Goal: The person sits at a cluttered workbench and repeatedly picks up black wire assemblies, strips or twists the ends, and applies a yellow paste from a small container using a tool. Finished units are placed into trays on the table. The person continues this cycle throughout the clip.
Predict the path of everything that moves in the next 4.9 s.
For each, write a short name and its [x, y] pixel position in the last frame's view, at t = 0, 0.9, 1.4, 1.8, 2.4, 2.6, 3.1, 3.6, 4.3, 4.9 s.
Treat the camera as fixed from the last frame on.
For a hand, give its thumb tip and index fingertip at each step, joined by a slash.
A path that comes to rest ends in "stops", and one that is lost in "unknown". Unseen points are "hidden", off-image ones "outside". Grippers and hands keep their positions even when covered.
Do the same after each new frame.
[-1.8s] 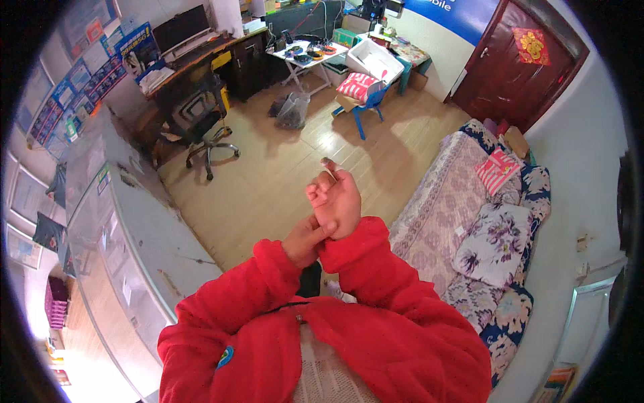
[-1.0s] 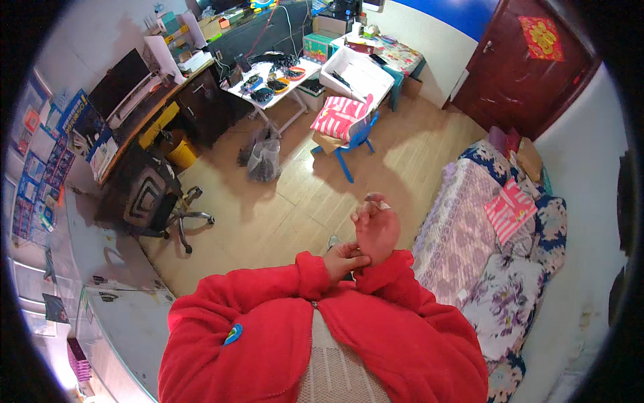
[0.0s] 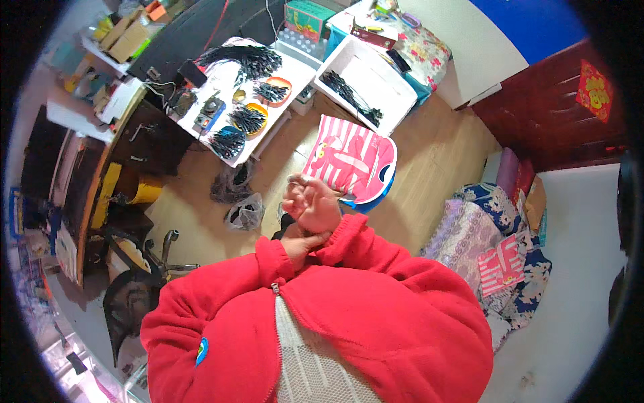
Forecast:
left hand: [328, 234]/[331, 223] [276, 153]/[279, 153] [307, 166]/[306, 162] [307, 158]/[304, 157] [308, 156]/[305, 158] [310, 154]/[307, 156] [309, 152]/[308, 154] [314, 144]/[313, 145] [220, 139]/[217, 143] [215, 138]/[214, 139]
right hand: [307, 177]/[292, 176] [337, 126]/[338, 126] [306, 139]/[301, 139] [307, 140]/[299, 139] [306, 127]/[303, 131] [307, 131]/[304, 135] [305, 127]/[301, 129] [315, 126]/[311, 127] [314, 122]/[313, 126] [252, 121]/[252, 118]

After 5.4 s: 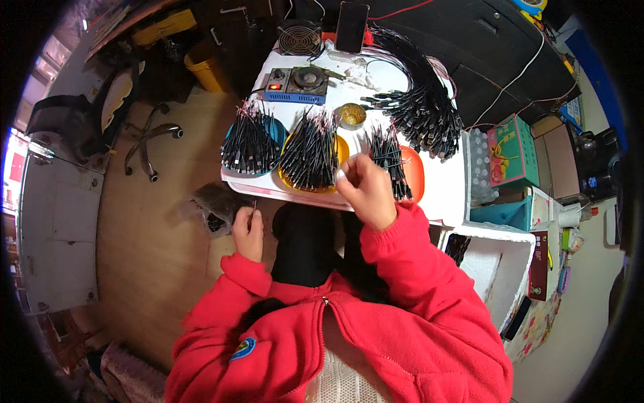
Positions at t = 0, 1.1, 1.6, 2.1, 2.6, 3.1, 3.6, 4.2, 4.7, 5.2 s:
short black connector cable: [252, 219] hidden [308, 210] [343, 213] [352, 225] [352, 248] [352, 265] [332, 212] [320, 218] [319, 224]
short black connector cable: [339, 171] [326, 222] [340, 227] [346, 217] [363, 217] [359, 245] [357, 264] [336, 214] [324, 222] [325, 227]
left hand: [256, 214]/[259, 216] [255, 223]/[251, 222] [312, 199]/[321, 204] [345, 198]/[354, 198] [355, 212]/[361, 215] [355, 228]/[364, 236] [356, 251]/[364, 259] [329, 199]/[338, 202] [307, 184]/[317, 184] [308, 186]/[317, 186]
right hand: [341, 178]/[347, 175] [327, 245]/[330, 242] [339, 254]/[342, 250] [348, 241]/[354, 234] [370, 210]/[368, 209] [379, 228]/[374, 226] [377, 246]/[372, 245] [376, 211]/[372, 208] [374, 215]/[371, 214] [405, 208]/[406, 208]

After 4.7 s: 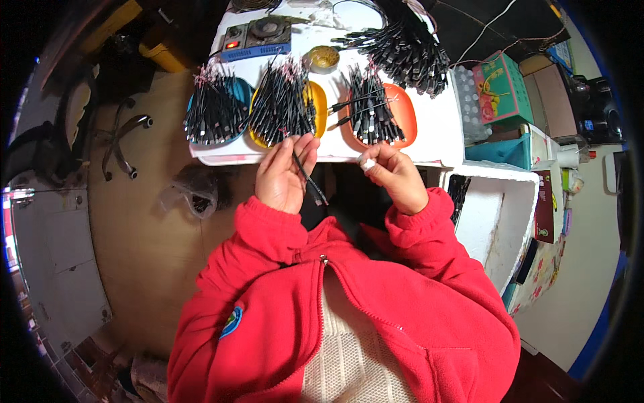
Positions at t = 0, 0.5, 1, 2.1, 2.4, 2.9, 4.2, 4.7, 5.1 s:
short black connector cable: [305, 176] [305, 183] [317, 187] [356, 202] [358, 206] [365, 219] hidden [329, 198] [323, 194]
short black connector cable: [310, 179] [312, 185] [323, 189] [360, 203] [362, 206] [369, 219] hidden [332, 199] [329, 191]
short black connector cable: hidden hidden [391, 121] [377, 191] [372, 196] [374, 217] hidden [335, 199] [333, 191]
long black USB cable: hidden hidden hidden hidden hidden hidden [388, 13] outside [348, 226]
left hand: [284, 141]/[295, 139] [285, 143]/[295, 140] [302, 147]/[311, 146] [364, 185]/[369, 174] [367, 190]/[374, 180] [369, 203]/[380, 211] [343, 173]/[351, 175] [332, 163]/[343, 166] [309, 152]/[329, 146]
right hand: [365, 164]/[362, 162] [398, 151]/[399, 151] [397, 140]/[405, 142] [386, 180]/[386, 177] [387, 183]/[386, 181] [392, 197]/[381, 191] [389, 27]/[392, 28] outside/[455, 3] [356, 238]/[364, 237]

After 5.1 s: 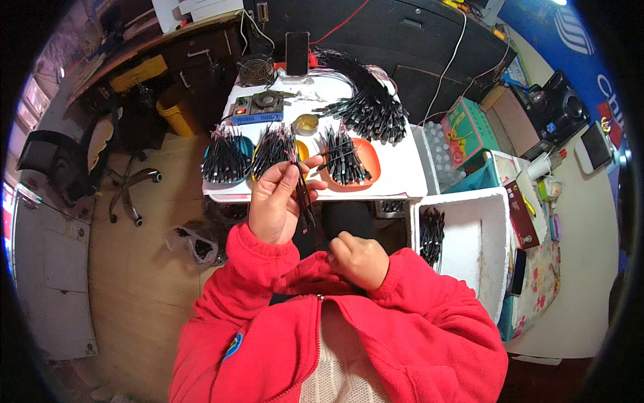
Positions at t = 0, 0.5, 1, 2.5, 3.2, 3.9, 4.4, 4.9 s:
short black connector cable: [302, 199] [302, 214] [313, 222] [329, 237] [329, 234] stops
short black connector cable: [306, 197] [305, 214] [316, 222] [331, 237] [331, 234] stops
short black connector cable: [309, 197] [307, 217] [318, 222] [334, 237] [334, 234] [336, 240] stops
long black USB cable: [327, 242] [329, 187] [327, 207] [338, 231] [338, 229] [336, 228] stops
left hand: [292, 170]/[304, 165] [301, 195]/[308, 192] [317, 207]/[324, 202] [331, 230]/[340, 233] [333, 229]/[342, 230] [332, 228]/[339, 232] [333, 228]/[341, 231] [330, 226]/[334, 233]
right hand: [335, 253]/[341, 249] [356, 197]/[346, 192] [334, 208]/[335, 199] [345, 217]/[337, 215] [340, 217]/[334, 210] [341, 217]/[331, 200] [338, 217]/[334, 200] [342, 206]/[336, 209]

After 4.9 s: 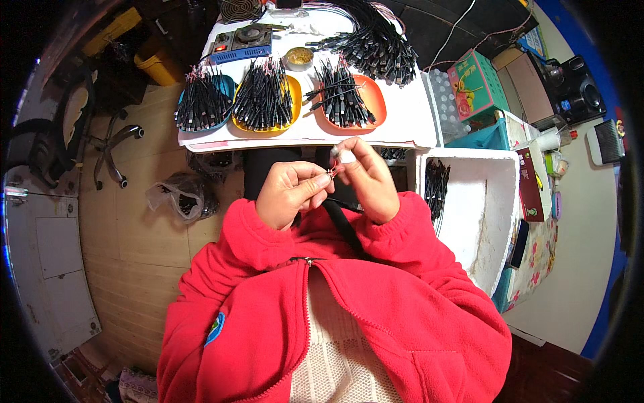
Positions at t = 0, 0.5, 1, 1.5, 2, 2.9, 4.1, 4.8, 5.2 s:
short black connector cable: [322, 185] [323, 189] [324, 194] [331, 195] [325, 194] [326, 199] hidden hidden hidden
short black connector cable: [326, 185] [331, 192] [336, 200] [343, 200] [329, 195] [330, 200] hidden hidden hidden
short black connector cable: [333, 195] [338, 199] [344, 203] [346, 203] [333, 195] [333, 200] hidden hidden hidden
long black USB cable: [330, 176] [334, 184] [331, 189] [330, 191] [322, 192] [326, 197] [336, 201] [337, 202] [334, 194]
left hand: [326, 178]/[332, 187] [333, 183]/[338, 195] [328, 190]/[331, 203] [333, 201]/[334, 194] [332, 197]/[334, 192] [334, 202]/[335, 203] [334, 205]/[339, 200] [333, 201]/[340, 198] [328, 196]/[336, 191]
right hand: [342, 155]/[334, 157] [338, 166]/[341, 179] [356, 191]/[352, 166] [351, 190]/[350, 192] [350, 193]/[355, 182] [350, 200]/[352, 184] [351, 199]/[350, 196] [353, 202]/[358, 195] [357, 197]/[350, 190]

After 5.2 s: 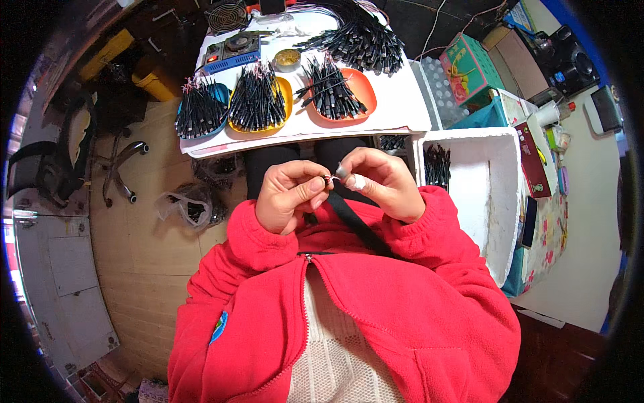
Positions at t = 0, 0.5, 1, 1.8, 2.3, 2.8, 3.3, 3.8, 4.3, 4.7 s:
long black USB cable: [327, 180] [331, 184] [328, 149] [253, 143] [254, 152] [256, 128] [241, 139] [237, 153] [238, 155] [248, 115]
left hand: [321, 183]/[329, 177] [323, 185]/[334, 181] [323, 148]/[333, 148] [284, 65]/[282, 63] [280, 71]/[283, 72] [281, 53]/[282, 48] [235, 47]/[233, 44] [229, 51]/[229, 47] [231, 51]/[230, 49] [235, 39]/[233, 32]
right hand: [349, 181]/[342, 176] [343, 183]/[348, 177] [336, 148]/[341, 142] [302, 196]/[305, 195] [301, 198]/[302, 197] [300, 194]/[304, 194] [298, 195]/[300, 195] [299, 195]/[300, 197] [299, 195]/[300, 197] [302, 185]/[300, 188]

